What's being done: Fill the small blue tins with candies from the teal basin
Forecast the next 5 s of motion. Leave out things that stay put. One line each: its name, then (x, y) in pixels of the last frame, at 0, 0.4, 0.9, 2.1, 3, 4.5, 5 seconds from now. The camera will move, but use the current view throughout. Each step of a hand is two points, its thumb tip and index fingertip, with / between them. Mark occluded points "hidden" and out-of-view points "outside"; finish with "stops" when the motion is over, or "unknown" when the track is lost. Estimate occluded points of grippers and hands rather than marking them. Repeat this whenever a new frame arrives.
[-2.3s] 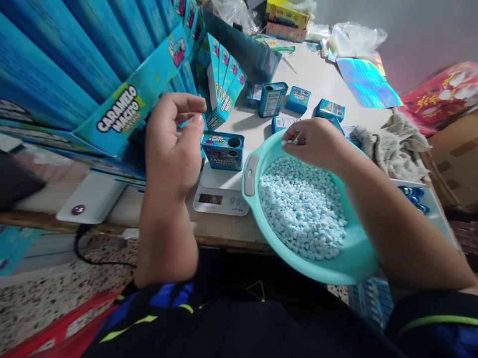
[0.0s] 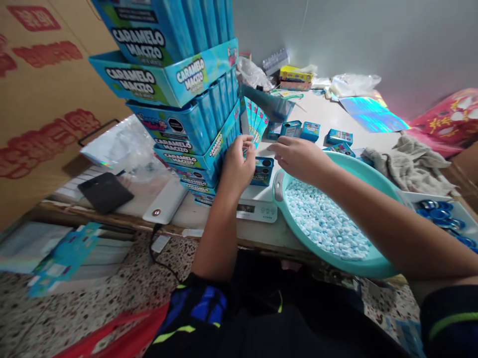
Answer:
pinch of white and blue candies: hidden (301, 143) hidden hidden (263, 154) (264, 151) hidden
right hand: (281, 156)/(268, 154) (297, 146)/(289, 149) unknown

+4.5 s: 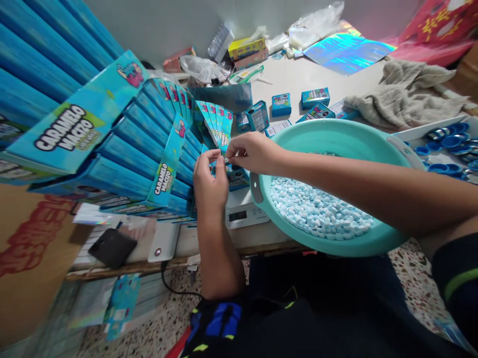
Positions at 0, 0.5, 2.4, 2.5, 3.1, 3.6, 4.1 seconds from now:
left hand: (221, 157)/(223, 154) (221, 158)/(223, 155) (203, 151)/(208, 147) (202, 152)/(206, 147) (246, 170)/(233, 163) unknown
right hand: (233, 161)/(229, 162) (238, 161)/(230, 166) (291, 177)/(289, 180) (289, 178)/(290, 181) (283, 187)/(285, 186) (283, 189)/(287, 185) (284, 187)/(287, 191)

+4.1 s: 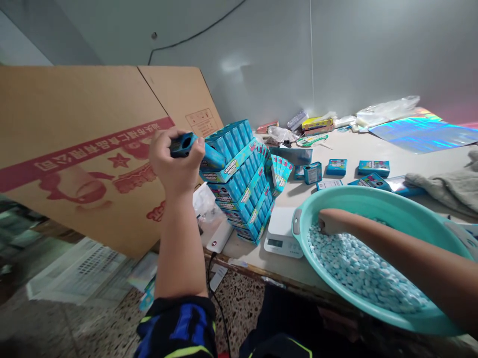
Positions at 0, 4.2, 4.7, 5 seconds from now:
small blue candy tin: (184, 145) hidden hidden (203, 159)
handful of shiny blue caps: hidden outside (470, 232) (459, 234)
right hand: (325, 231)/(327, 235) outside (449, 227)/outside (447, 231)/(465, 231)

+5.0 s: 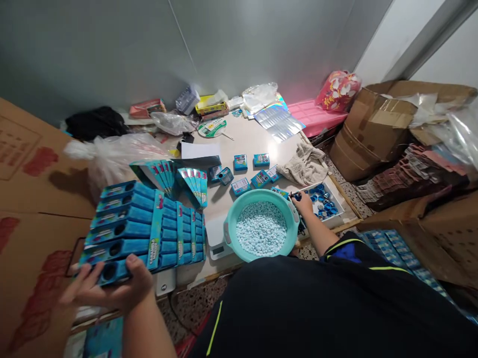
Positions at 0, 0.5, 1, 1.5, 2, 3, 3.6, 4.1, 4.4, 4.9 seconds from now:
small blue candy tin: (109, 271) (118, 275) (117, 274) stops
handful of shiny blue caps: (296, 197) (303, 203) (289, 206) (241, 254) (238, 255) (235, 259) (242, 253) (239, 254) (236, 255) (233, 256)
round blue cap: hidden hidden hidden (234, 250) (112, 286) hidden (120, 270) stops
round blue cap: hidden hidden hidden hidden hidden hidden hidden (240, 248) (239, 251) (196, 254)
left hand: (138, 263)/(102, 268) (139, 261)/(111, 268) (155, 266)/(121, 273) (229, 261)/(235, 249) (112, 286)/(123, 275) (118, 274)/(108, 234) (231, 258)/(237, 248) (238, 262)/(238, 258) (242, 261)/(236, 265) (136, 266)/(139, 258)
right hand: (293, 198)/(297, 194) (300, 200)/(302, 204) (283, 190)/(290, 197) (225, 243)/(233, 246) (224, 247)/(236, 248) (219, 255)/(231, 254) (222, 241)/(232, 245) unknown

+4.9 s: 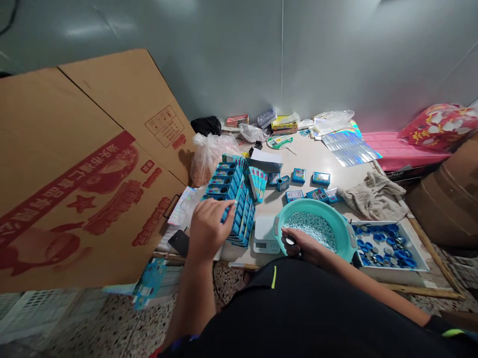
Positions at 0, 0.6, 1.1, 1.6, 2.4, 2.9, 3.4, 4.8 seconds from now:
handful of shiny blue caps: (290, 241) (290, 239) (288, 242) (291, 242) (295, 243) (299, 243) (297, 258) hidden
round blue cap: (260, 226) (220, 208) (219, 211) (225, 200) stops
round blue cap: hidden hidden hidden hidden (221, 181) (231, 185) (223, 185) (226, 191)
left hand: (236, 208)/(238, 205) (228, 205)/(222, 204) (226, 203)/(224, 206) (295, 248)/(301, 246) (222, 189)/(221, 180) (232, 190)/(231, 175) (221, 189)/(225, 176) (292, 252)/(300, 249)
right hand: (279, 229)/(288, 238) (281, 226)/(289, 236) (278, 228)/(286, 237) (281, 230)/(287, 237) (283, 227)/(290, 238) (286, 230)/(293, 242) (282, 251)/(292, 260) unknown

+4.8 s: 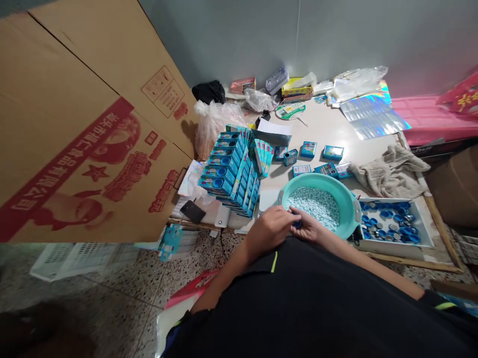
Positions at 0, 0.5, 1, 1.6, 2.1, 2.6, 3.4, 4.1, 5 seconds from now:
round blue cap: hidden (223, 148) (225, 153) (226, 156) (230, 154) (229, 155) (231, 154) hidden hidden
round blue cap: hidden hidden hidden hidden hidden hidden (291, 201) (237, 165) hidden
left hand: (290, 223)/(299, 220) (231, 148)/(226, 151) (230, 154)/(229, 149) (232, 154)/(231, 153) (237, 154)/(230, 158) (237, 154)/(232, 156) unknown

